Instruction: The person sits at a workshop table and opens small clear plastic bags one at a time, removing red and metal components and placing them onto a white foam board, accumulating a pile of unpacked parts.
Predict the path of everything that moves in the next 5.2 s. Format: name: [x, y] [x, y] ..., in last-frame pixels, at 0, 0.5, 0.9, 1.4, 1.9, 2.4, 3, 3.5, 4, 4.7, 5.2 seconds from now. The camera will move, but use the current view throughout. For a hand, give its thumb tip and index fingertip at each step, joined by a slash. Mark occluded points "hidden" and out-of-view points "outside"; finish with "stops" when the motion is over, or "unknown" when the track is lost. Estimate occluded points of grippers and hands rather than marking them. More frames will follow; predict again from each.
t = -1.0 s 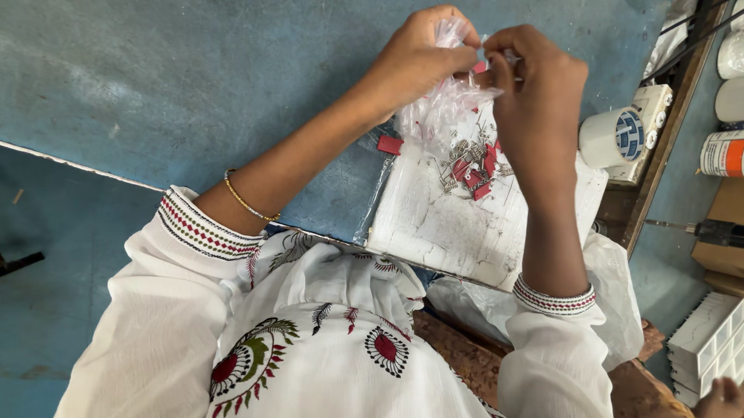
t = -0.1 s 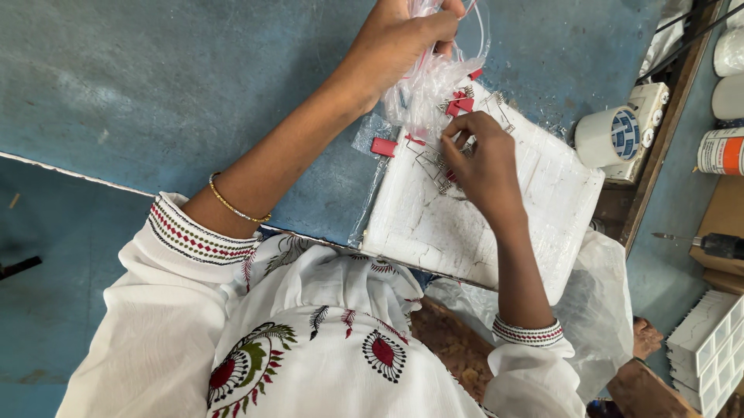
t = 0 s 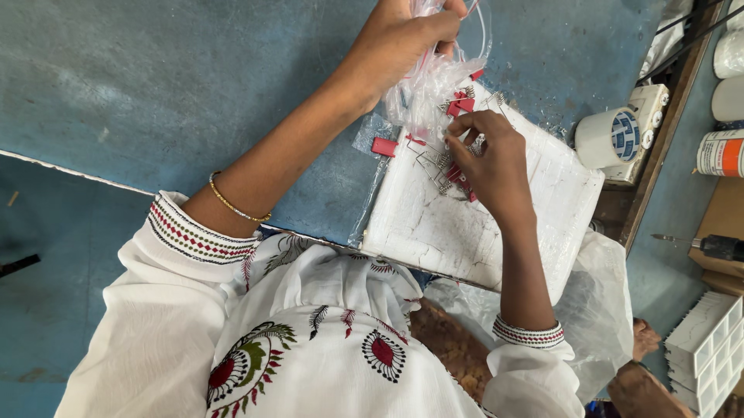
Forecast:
bunch of small clear plastic zip bags: [428, 79] [431, 81] [432, 84] [433, 90] [432, 88] [438, 100] [437, 110] [431, 112] [430, 108] stops
small white plastic tabs: hidden [477, 130] [492, 133] [508, 137] [492, 144] [522, 125] hidden hidden hidden hidden hidden
left hand: [454, 25]/[456, 21] [460, 25]/[461, 22] [461, 27]/[464, 23] [462, 36]/[466, 26] [462, 33]/[463, 26] [471, 60]/[469, 48] [474, 75]/[472, 63] [465, 74]/[470, 59] [464, 69]/[469, 58] [460, 67]/[463, 61] [460, 66]/[462, 63]
right hand: [445, 143]/[451, 129] [477, 127]/[479, 118] [452, 148]/[458, 135] [487, 146]/[482, 128] [466, 153]/[473, 147] [566, 112]/[521, 100] [512, 88]/[514, 70] [475, 182]/[477, 163] [487, 170]/[486, 161] [472, 174]/[476, 158] [484, 172]/[487, 169]

